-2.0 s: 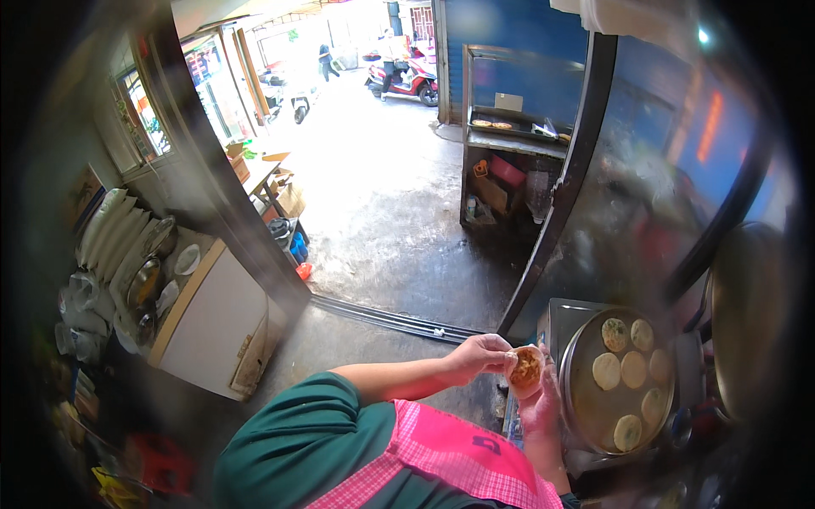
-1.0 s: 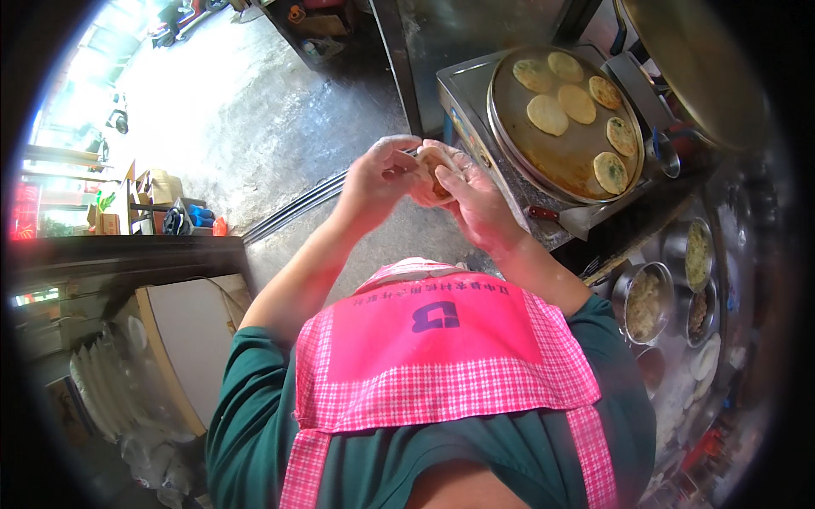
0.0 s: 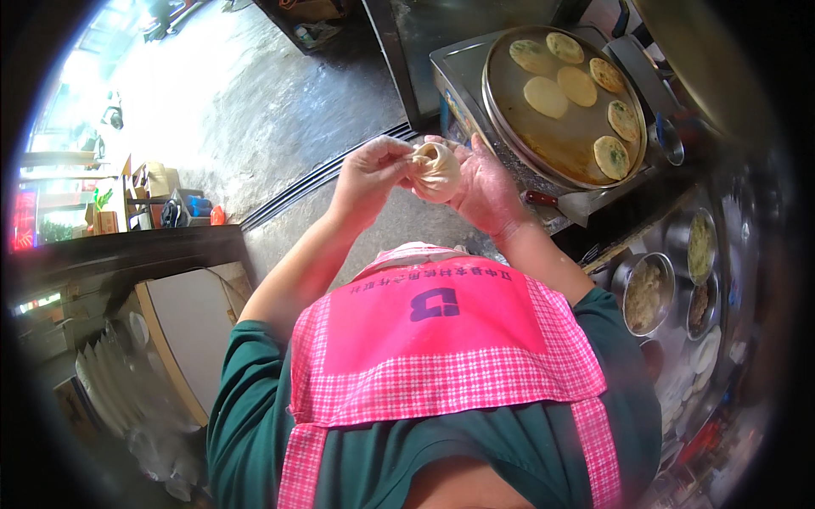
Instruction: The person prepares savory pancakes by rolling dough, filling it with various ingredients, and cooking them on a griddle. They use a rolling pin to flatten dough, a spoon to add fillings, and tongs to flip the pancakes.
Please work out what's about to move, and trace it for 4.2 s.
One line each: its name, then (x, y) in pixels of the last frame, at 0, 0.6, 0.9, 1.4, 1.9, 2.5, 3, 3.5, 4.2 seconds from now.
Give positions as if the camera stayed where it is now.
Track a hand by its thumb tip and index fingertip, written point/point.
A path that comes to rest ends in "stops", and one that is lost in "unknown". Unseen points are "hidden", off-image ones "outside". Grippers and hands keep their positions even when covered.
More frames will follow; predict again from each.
white filled dough bun: (434, 172) (511, 166) (534, 145) (523, 101) (560, 143) (576, 162) (549, 120) (543, 124) (535, 120)
pale plain pancake: (546, 97) (546, 97) (546, 97) (546, 97) (548, 93) (587, 120) stops
left hand: (417, 173)/(419, 161) (483, 158)/(490, 156) (510, 141)/(513, 137) (507, 99)/(511, 100) (536, 124)/(544, 106) (576, 144)/(583, 134) (517, 113)/(528, 113) (541, 150)/(562, 143) (536, 141)/(553, 124)
right hand: (477, 135)/(426, 143) (532, 140)/(489, 139) (563, 130)/(523, 123) (559, 105)/(526, 96) (561, 144)/(560, 140) (567, 162)/(573, 159) (517, 137)/(535, 112) (565, 233)/(589, 219) (566, 226)/(586, 209)

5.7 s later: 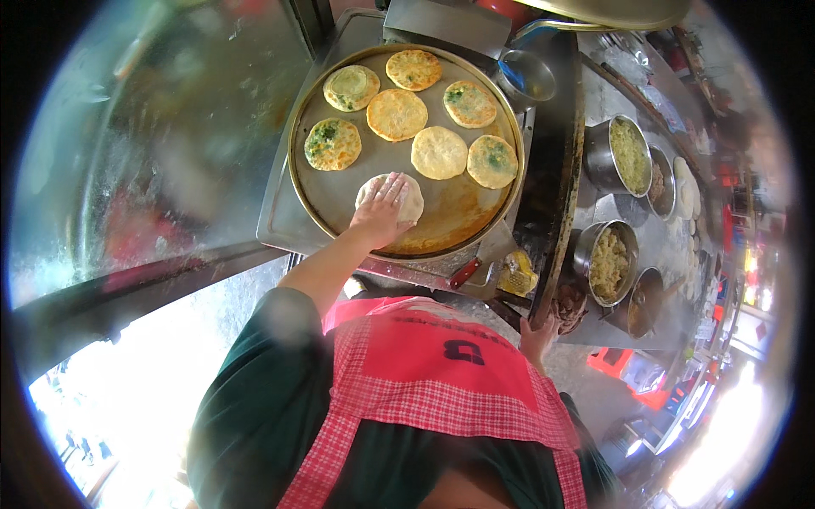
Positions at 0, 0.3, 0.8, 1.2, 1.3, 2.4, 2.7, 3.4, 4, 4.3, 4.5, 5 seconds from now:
golden browned pancake: (414, 69) (414, 69) (414, 69) (414, 69) (414, 69) (414, 69) (420, 49) (458, 89) (430, 69) (403, 61) (355, 99) (212, 330)
green-speckled pancake: (470, 103) (470, 103) (470, 103) (470, 103) (470, 103) (470, 103) (470, 103) (470, 103) (437, 80) (411, 74) (362, 119) (206, 363)
slotted metal tongs: hidden hidden (525, 233) (471, 209) (474, 207) (425, 97) (445, 87) (517, 162) (453, 102) (441, 99) (405, 120) (248, 314)
left hand: (410, 220)/(404, 182) (368, 244)/(371, 221) (193, 257)/(179, 235) (65, 245)/(52, 224) (66, 245)/(51, 224) (37, 291)/(27, 272) (35, 295)/(26, 274) (38, 292)/(27, 273) (38, 304)/(27, 285) (38, 299)/(27, 280) (54, 287)/(37, 266) (138, 375)/(125, 370)
right hand: (526, 322)/(551, 314) (531, 326)/(553, 312) (523, 245)/(519, 239) (483, 237)/(481, 246) (485, 233)/(483, 241) (426, 107)/(424, 111) (449, 106)/(448, 97) (529, 180)/(522, 171) (456, 114)/(455, 120) (452, 120)/(451, 125) (434, 143)/(432, 149) (266, 317)/(271, 319)

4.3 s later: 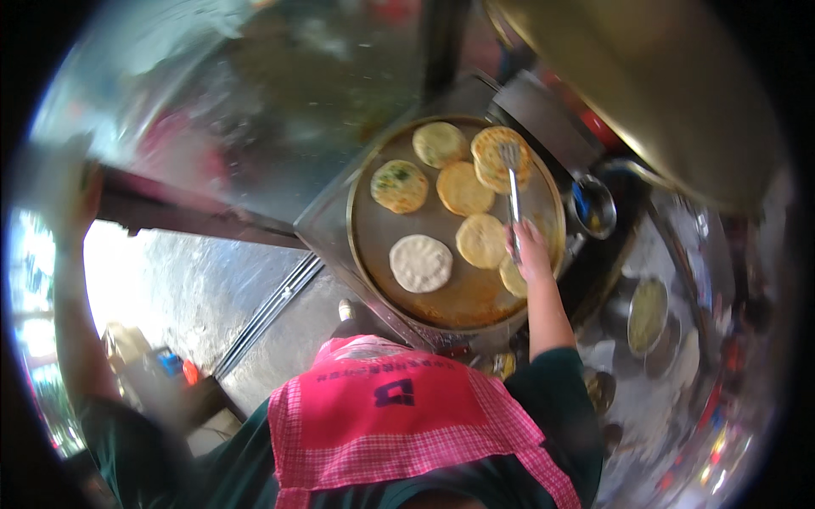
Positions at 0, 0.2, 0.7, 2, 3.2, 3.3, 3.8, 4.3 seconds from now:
golden browned pancake: (500, 150) (445, 165) (218, 281) (179, 67) (181, 55) stops
green-speckled pancake: (502, 172) (429, 196) (176, 316) (160, 74) (178, 59) stops
slotted metal tongs: (514, 200) (476, 205) (256, 290) (191, 76) (188, 55) (188, 55) (226, 49) (252, 65)
bunch of two metal serving tongs: hidden hidden (174, 51) (174, 51) (138, 86) (139, 82) (183, 34) (234, 4)
left hand: (83, 159)/(82, 135) (104, 161)/(99, 133) (135, 283)/(126, 272) (150, 117)/(151, 112) (141, 101)/(142, 96) (142, 97)/(143, 92) (183, 49)/(185, 44) (240, 15)/(243, 12)
right hand: (514, 224)/(511, 227) (489, 238)/(485, 242) (271, 303)/(274, 306) (193, 79)/(195, 84) (188, 57)/(190, 62) (188, 57)/(190, 61) (229, 51)/(227, 58) (249, 71)/(243, 80)

